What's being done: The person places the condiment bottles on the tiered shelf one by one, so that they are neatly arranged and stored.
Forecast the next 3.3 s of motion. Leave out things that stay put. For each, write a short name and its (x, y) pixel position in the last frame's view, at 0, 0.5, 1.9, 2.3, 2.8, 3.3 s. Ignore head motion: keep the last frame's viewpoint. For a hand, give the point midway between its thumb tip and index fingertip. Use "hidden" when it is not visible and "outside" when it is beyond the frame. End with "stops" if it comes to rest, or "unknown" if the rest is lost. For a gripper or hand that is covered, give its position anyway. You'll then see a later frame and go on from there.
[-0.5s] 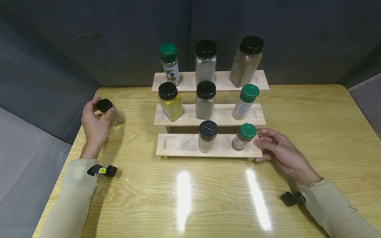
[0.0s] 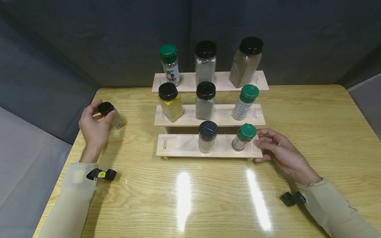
small square spice jar with black lid: (113, 115) (117, 120) (153, 134) (164, 135) (170, 136) (170, 136)
left hand: (115, 107) (121, 110) (158, 125) (171, 127) (177, 128) (178, 128)

